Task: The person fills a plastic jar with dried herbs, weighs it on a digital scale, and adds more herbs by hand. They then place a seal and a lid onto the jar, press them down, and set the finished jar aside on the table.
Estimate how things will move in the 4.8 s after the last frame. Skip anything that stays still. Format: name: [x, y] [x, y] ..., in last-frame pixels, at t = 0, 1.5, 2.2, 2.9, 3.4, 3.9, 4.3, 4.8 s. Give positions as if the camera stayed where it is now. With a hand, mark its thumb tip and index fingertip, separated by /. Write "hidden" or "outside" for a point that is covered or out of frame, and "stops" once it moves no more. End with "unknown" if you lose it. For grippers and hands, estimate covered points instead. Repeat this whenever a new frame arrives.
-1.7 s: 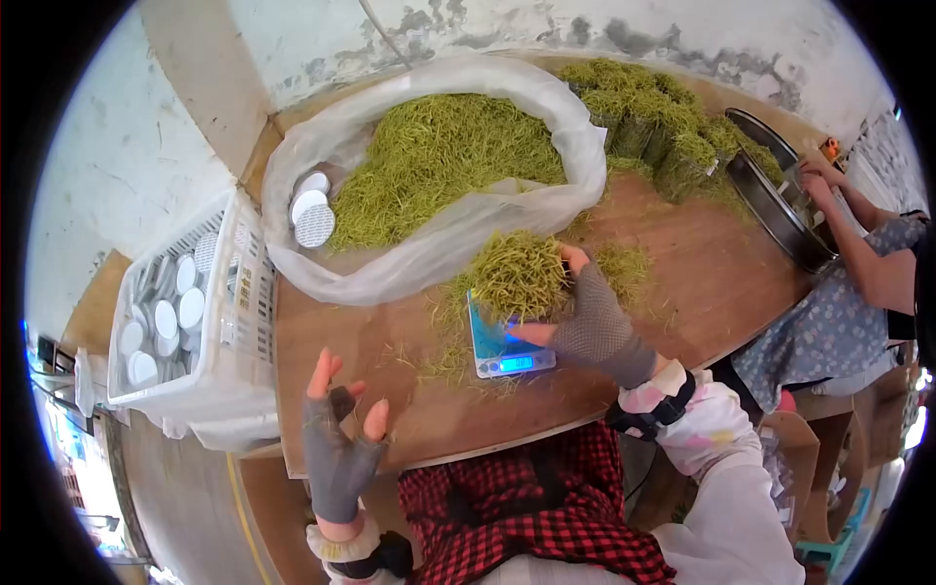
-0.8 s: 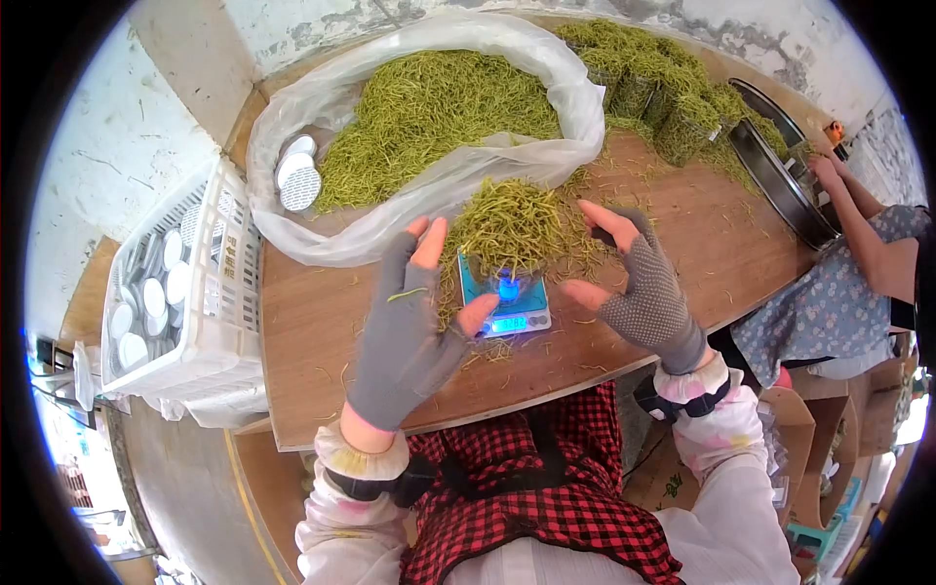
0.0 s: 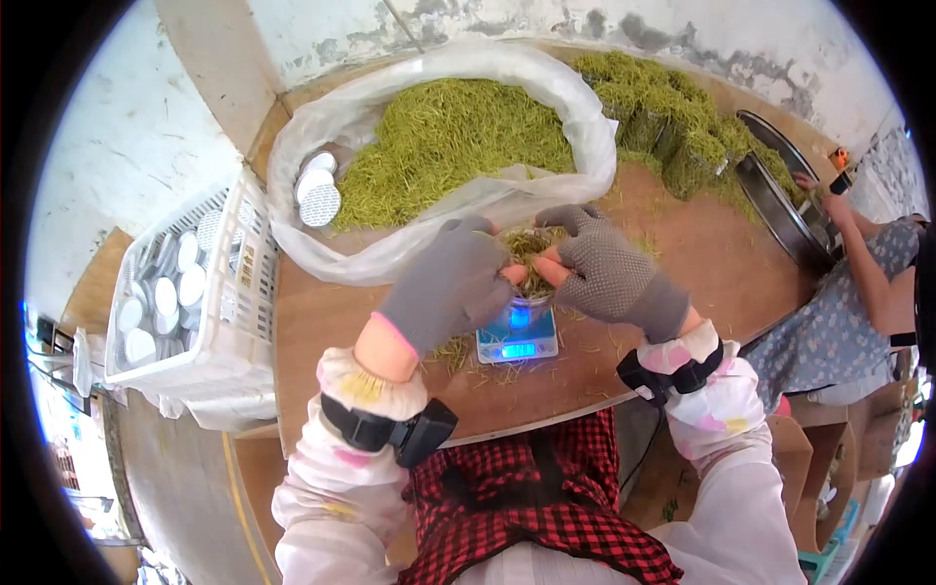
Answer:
clear plastic jar of herbs: [525, 275] [516, 276] [549, 285] [560, 288] [547, 289] [545, 311] [543, 318] [524, 320]
round lid with seal: [319, 205] [348, 190] [545, 255] [559, 262] [541, 271] [507, 283] [499, 303] [473, 309]
left hand: [515, 273]/[501, 261] [364, 206]/[336, 172] [566, 278]/[544, 212] [575, 282]/[558, 216] [559, 304]/[553, 219] [545, 325]/[509, 221] [536, 339]/[499, 239] [517, 347]/[475, 252]
right hand: [544, 267]/[548, 268] [536, 270]/[521, 244] [543, 295]/[546, 245] [565, 277]/[563, 268] [602, 277]/[600, 257] [571, 286]/[556, 281] [556, 286]/[571, 245] [563, 295]/[572, 284]

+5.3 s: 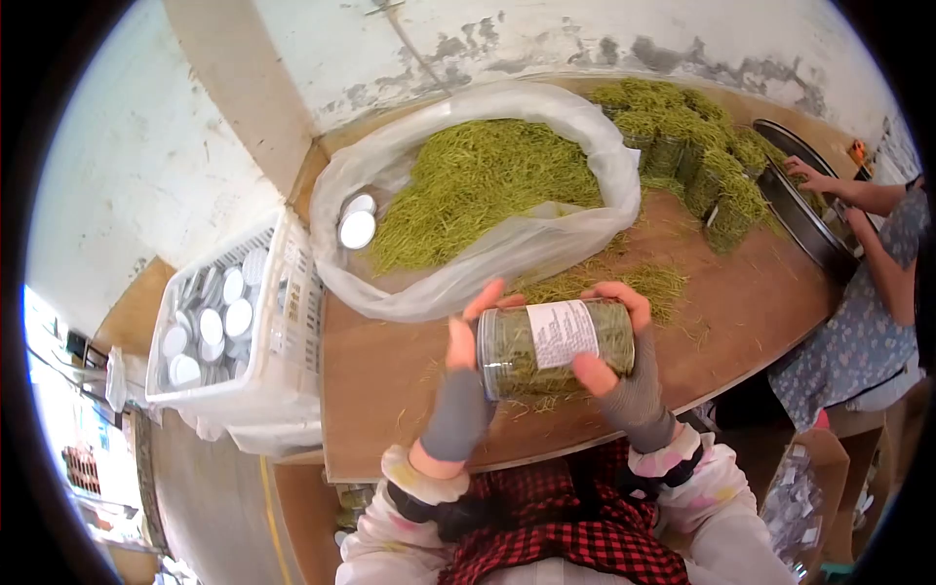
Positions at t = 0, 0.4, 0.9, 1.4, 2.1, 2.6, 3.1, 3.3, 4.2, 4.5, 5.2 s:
clear plastic jar of herbs: [559, 348] [549, 361] [547, 377] [460, 444] hidden hidden hidden hidden hidden hidden hidden
round lid with seal: [487, 354] [478, 364] [478, 387] [394, 457] hidden hidden hidden hidden hidden hidden hidden
clear plastic jar of herbs: [734, 214] [734, 214] [734, 214] [734, 214] [734, 214] [726, 212] [583, 294] [557, 311] [556, 312] [560, 309] [562, 304]
left hand: [466, 313]/[498, 279] [484, 344]/[499, 302] [478, 412]/[474, 313] [402, 482]/[404, 384] unknown
right hand: [572, 355]/[601, 283] [569, 377]/[594, 292] [570, 408]/[595, 312] [499, 475]/[487, 399] unknown

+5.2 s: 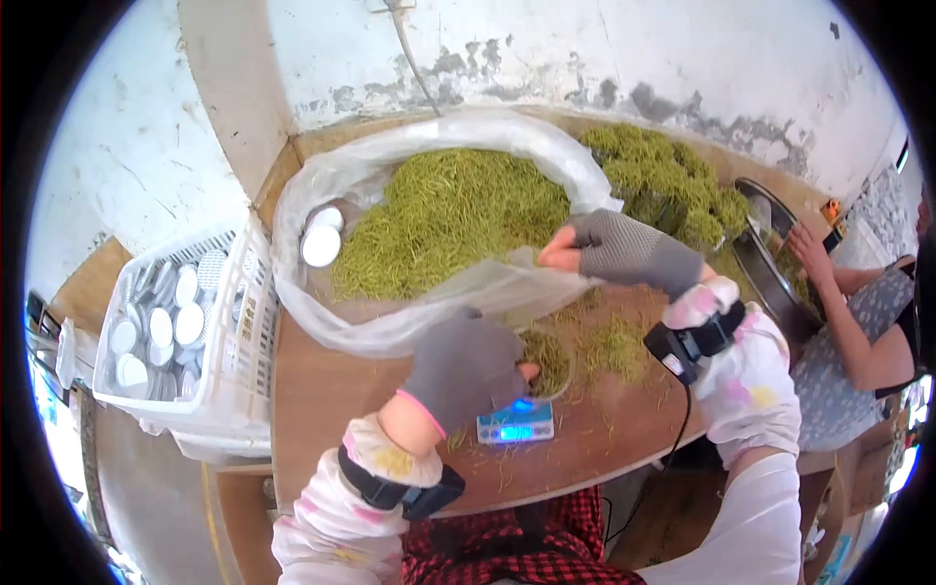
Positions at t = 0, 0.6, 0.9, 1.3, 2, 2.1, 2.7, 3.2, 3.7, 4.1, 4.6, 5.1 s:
handful of dried herbs: hidden hidden [530, 199] [556, 213] [533, 346] [531, 346] hidden hidden hidden hidden hidden hidden
left hand: [528, 372]/[497, 367] [532, 370]/[504, 362] [531, 369]/[506, 363] [533, 368]/[507, 348] [533, 373]/[526, 359] [530, 371]/[521, 362] [520, 378]/[501, 332] [413, 409]/[388, 375] [433, 425]/[416, 395] [455, 432]/[434, 391] [550, 399]/[553, 359] [546, 394]/[547, 370]
right hand: [554, 275]/[551, 271] [536, 195]/[535, 193] [535, 199]/[540, 190] [564, 220]/[573, 210] [559, 366]/[558, 359] [551, 370]/[556, 362] [596, 370]/[590, 359] [544, 457]/[536, 434] [591, 448]/[598, 410] [593, 435]/[608, 395] [547, 334]/[541, 318] [570, 291]/[570, 281]

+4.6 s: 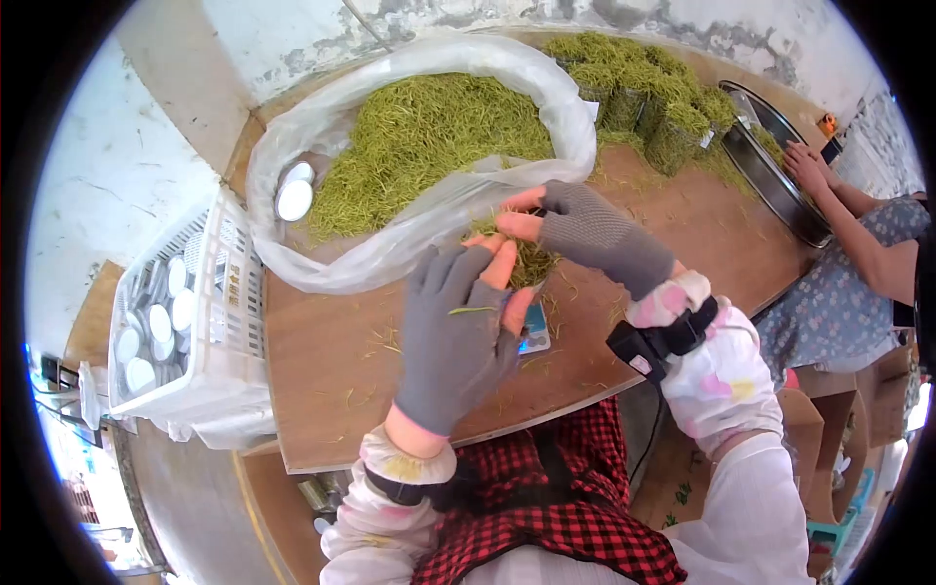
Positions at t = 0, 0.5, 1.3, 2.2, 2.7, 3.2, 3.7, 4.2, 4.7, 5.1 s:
clear plastic jar of herbs: [518, 263] [512, 261] [504, 270] [504, 270] [512, 264] [513, 263] [509, 262] [497, 265] stops
round lid with seal: [294, 200] [294, 200] [294, 200] [294, 200] [294, 200] [294, 200] [294, 200] [296, 192] [301, 185] [368, 202]
left hand: [521, 292]/[514, 242] [519, 289]/[515, 262] [415, 328]/[368, 275] [469, 339]/[419, 270] [508, 284]/[475, 224] [502, 267]/[478, 216] [500, 263]/[488, 220] [309, 200]/[288, 180] [306, 198]/[287, 192] [345, 204]/[341, 167]
right hand: [510, 223]/[506, 211] [532, 176]/[532, 169] [585, 280]/[571, 212] [562, 264]/[544, 243] [547, 253]/[543, 216] [582, 215]/[587, 192] [521, 285]/[511, 220] [512, 268]/[510, 233] stops

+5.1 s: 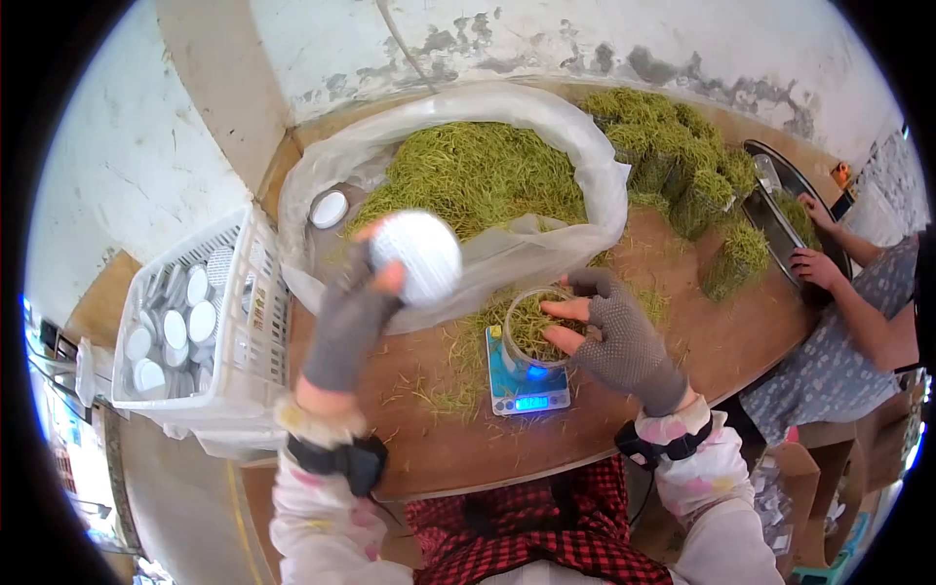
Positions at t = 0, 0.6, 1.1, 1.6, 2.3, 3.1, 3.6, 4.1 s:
clear plastic jar of herbs: [538, 333] [550, 332] [572, 334] [572, 342] [571, 377] [560, 400] [529, 443] [349, 475]
round lid with seal: [415, 257] [523, 318] [571, 315] [579, 330] [550, 378] [503, 425] [457, 421] [298, 492]
left hand: [396, 261]/[391, 219] [547, 324]/[505, 267] [594, 346]/[561, 264] [592, 367]/[583, 279] [570, 423]/[545, 305] [524, 432]/[504, 350] [429, 383]/[489, 355] [280, 480]/[278, 427]
right hand: [551, 335]/[553, 303] [552, 336]/[554, 306] [591, 342]/[592, 306] [597, 321]/[601, 299] [592, 355]/[587, 324] [590, 377]/[578, 327] [521, 499]/[558, 461] [555, 423]/[563, 341]

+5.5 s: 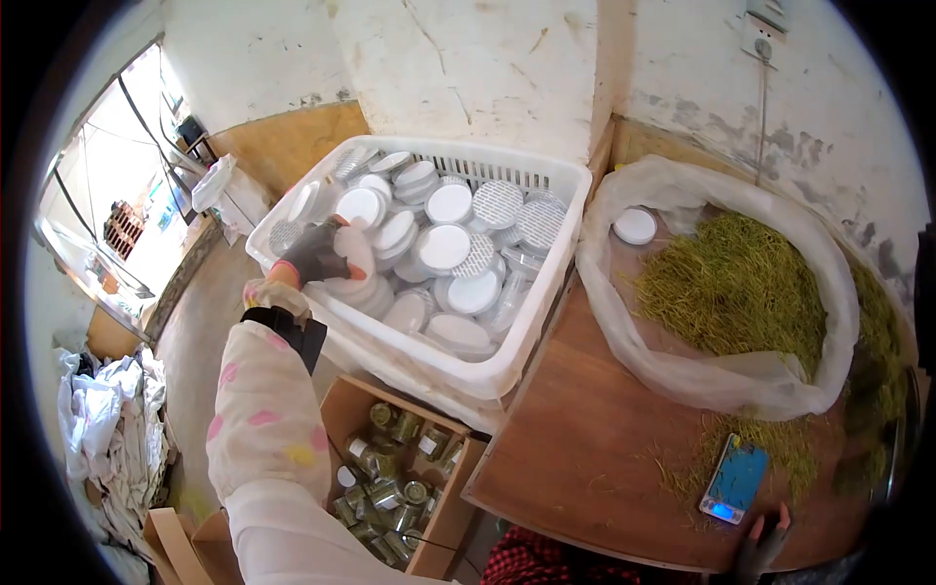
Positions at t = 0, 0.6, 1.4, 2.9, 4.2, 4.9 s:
stack of round lids: [351, 260] [393, 242] [654, 316] stops
white plastic basket of lids: [421, 256] [421, 256] [421, 256] [379, 278] [394, 266] [388, 271]
left hand: [356, 274]/[345, 223] [415, 248]/[397, 209] [689, 324]/[645, 237] [318, 380]/[329, 353] [329, 356]/[343, 351] [347, 367]/[354, 363]
right hand: [765, 520]/[784, 502] [761, 525]/[784, 505] [761, 526]/[786, 506] [467, 348]/[547, 259] [515, 362]/[602, 272] [477, 307]/[531, 232]

